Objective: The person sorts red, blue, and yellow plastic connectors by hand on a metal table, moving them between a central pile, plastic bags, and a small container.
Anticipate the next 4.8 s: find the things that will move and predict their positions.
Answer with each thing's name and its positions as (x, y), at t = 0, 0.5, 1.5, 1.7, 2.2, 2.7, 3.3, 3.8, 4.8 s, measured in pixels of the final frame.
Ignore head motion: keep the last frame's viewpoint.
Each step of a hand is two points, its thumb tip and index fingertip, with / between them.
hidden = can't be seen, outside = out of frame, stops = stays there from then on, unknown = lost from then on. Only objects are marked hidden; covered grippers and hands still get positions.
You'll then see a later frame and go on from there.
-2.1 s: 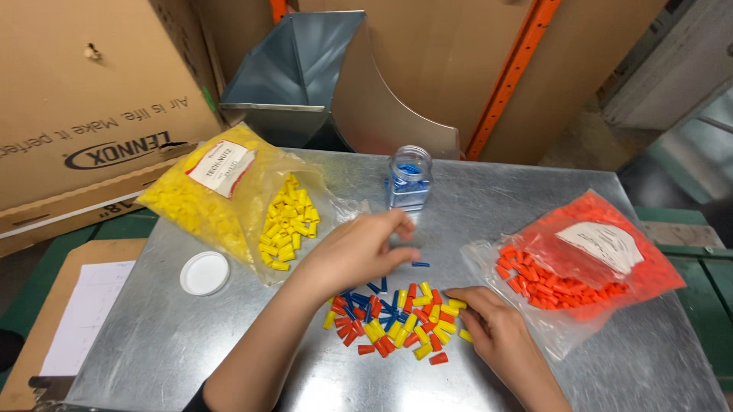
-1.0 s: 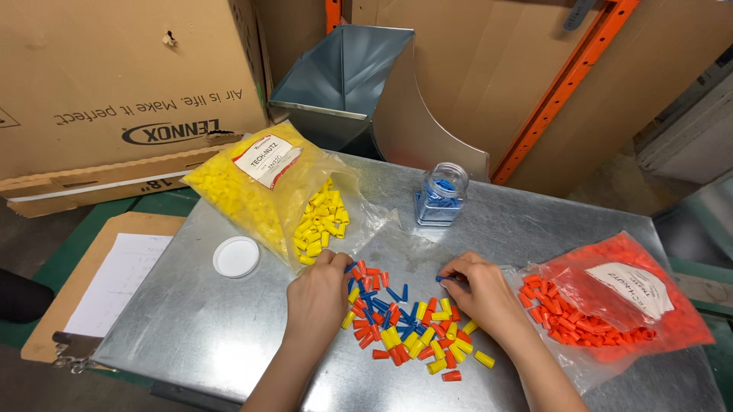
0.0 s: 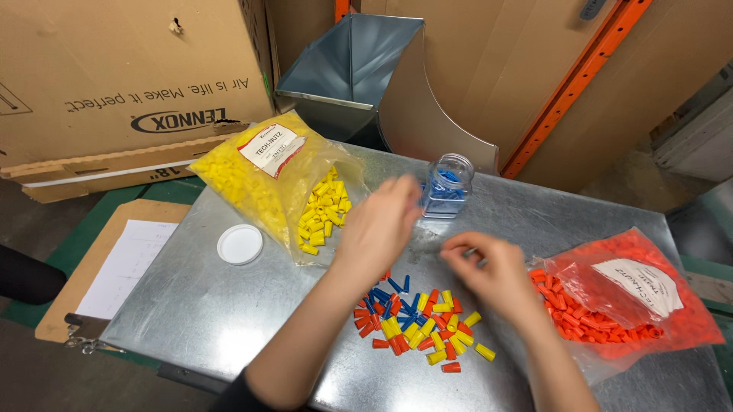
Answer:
blue connector: (407, 284) (418, 284) (472, 193) hidden hidden hidden hidden hidden hidden
blue connector: (394, 285) (405, 280) (441, 251) (441, 251) (445, 246) hidden hidden hidden hidden
blue connector: hidden (355, 279) (450, 177) hidden hidden hidden hidden hidden hidden
red connector: hidden hidden (420, 280) (420, 280) (420, 280) (420, 280) (465, 276) hidden hidden
left hand: (422, 213)/(419, 201) (365, 279)/(357, 272) (462, 187)/(453, 177) (466, 175)/(453, 163) (429, 196)/(425, 180) (360, 266)/(372, 255) (367, 269)/(372, 264) (404, 258)/(402, 253) (376, 255)/(414, 243)
right hand: (450, 252)/(448, 244) (405, 286)/(413, 282) (478, 204)/(480, 183) (470, 223)/(466, 211) (450, 256)/(449, 247) (469, 187)/(463, 171) (452, 291)/(449, 285) (643, 294)/(638, 271) (444, 291)/(442, 275)

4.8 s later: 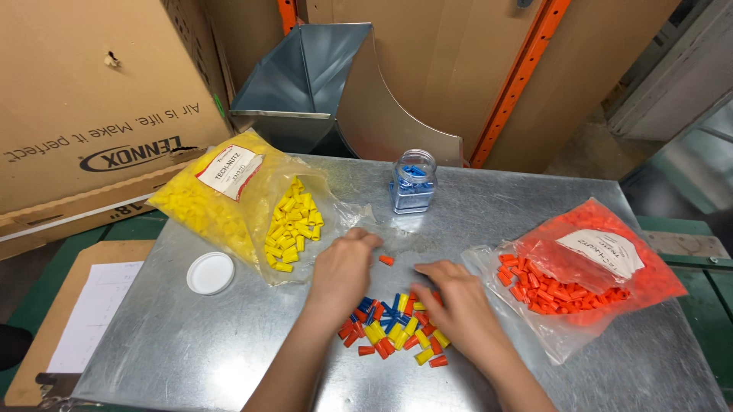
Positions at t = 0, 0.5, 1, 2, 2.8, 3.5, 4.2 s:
red connector: (386, 260) (417, 267) hidden hidden hidden hidden hidden
yellow connector: (467, 340) (467, 340) (467, 340) (345, 241) hidden hidden hidden
yellow connector: hidden (332, 303) (332, 303) (332, 303) (333, 278) (327, 270) hidden
yellow connector: hidden hidden hidden hidden (447, 312) (441, 286) (342, 240)
left hand: (345, 263)/(381, 244) (406, 267)/(417, 263) (504, 266)/(521, 260) (340, 335)/(322, 313) (329, 285)/(328, 283) (321, 276)/(323, 268) (339, 329)/(314, 294)
right hand: (413, 288)/(411, 272) (472, 283)/(471, 281) (569, 262)/(572, 265) (343, 246)/(353, 248) (449, 310)/(444, 295) (435, 298)/(436, 277) (349, 248)/(343, 240)

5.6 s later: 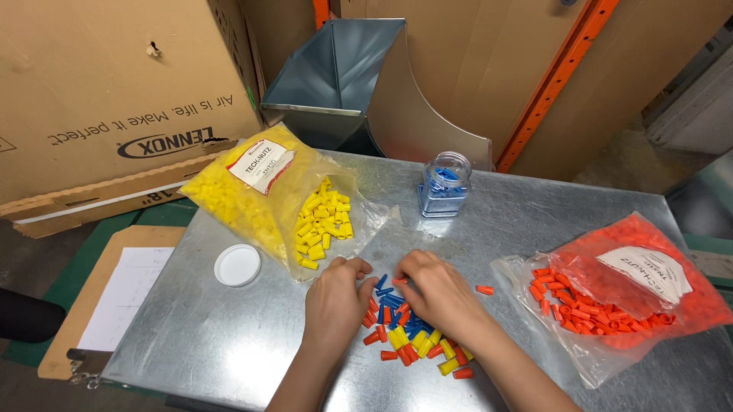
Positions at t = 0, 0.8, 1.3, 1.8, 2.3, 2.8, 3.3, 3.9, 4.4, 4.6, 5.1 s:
blue connector: hidden hidden hidden (392, 281) (392, 281) (383, 283) (432, 227) hidden hidden hidden hidden
blue connector: hidden hidden hidden hidden hidden hidden (398, 289) (427, 228) (454, 171) hidden hidden
left hand: (373, 279)/(369, 274) (374, 285)/(378, 281) (459, 312)/(443, 291) (388, 335)/(384, 296) (373, 307)/(384, 297) (377, 306)/(384, 297) (393, 290)/(395, 281) (413, 230)/(408, 228) (454, 177)/(456, 174) (430, 204)/(433, 184) (401, 302)/(400, 276)
right hand: (395, 286)/(397, 283) (615, 315)/(617, 291) (479, 317)/(469, 305) (491, 309)/(490, 287) (602, 313)/(598, 290) (398, 285)/(375, 267) (439, 241)/(435, 238) (452, 215)/(443, 206) (423, 265)/(413, 263) (444, 232)/(439, 218) (461, 191)/(455, 176)

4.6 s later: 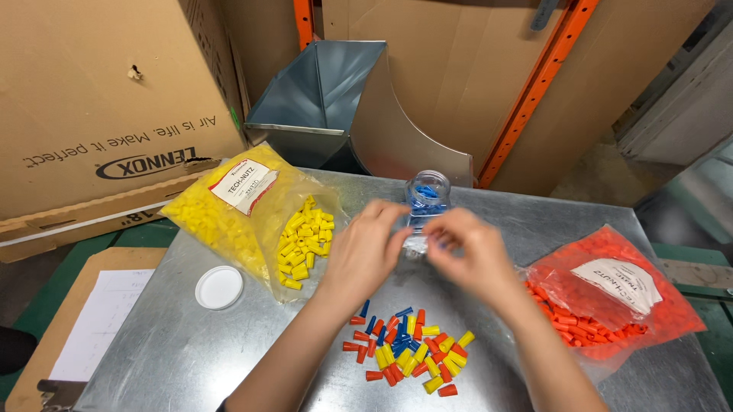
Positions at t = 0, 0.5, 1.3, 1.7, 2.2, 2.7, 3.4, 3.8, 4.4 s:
blue connector: (364, 308) (364, 313) (366, 308) (361, 314) (376, 313) (382, 291) hidden hidden hidden
red connector: hidden hidden hidden (426, 320) (426, 320) (426, 320) (426, 320) (464, 306) hidden
red connector: hidden hidden (356, 321) (356, 321) hidden hidden (355, 319) (390, 323) hidden
left hand: (408, 227)/(411, 207) (383, 325)/(382, 298) (374, 338)/(367, 320) (371, 321)/(360, 306) (370, 311)/(367, 311) (373, 294)/(368, 295) (369, 318)/(363, 304) (397, 332)/(394, 314) (434, 333)/(429, 325)
right hand: (423, 254)/(418, 240) (438, 214)/(432, 199) (408, 308)/(403, 306) (430, 198)/(428, 194) (387, 307)/(374, 288) (379, 300)/(369, 284) (426, 265)/(421, 257) (467, 325)/(455, 305) (450, 346)/(436, 330)

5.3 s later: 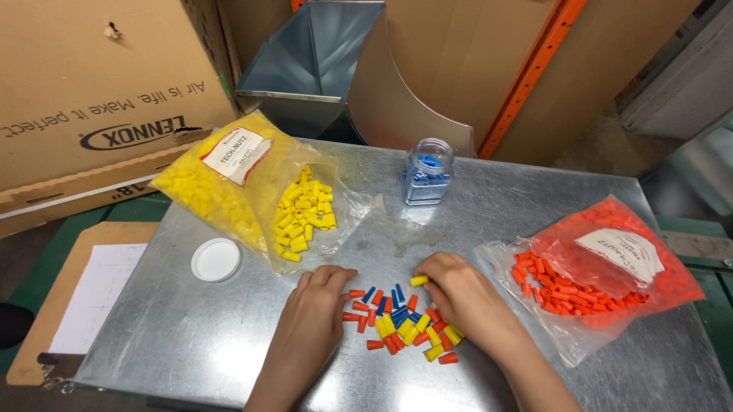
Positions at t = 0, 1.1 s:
left hand: (336, 296)/(354, 273) (352, 298)/(355, 283)
right hand: (427, 287)/(413, 277) (431, 307)/(412, 286)

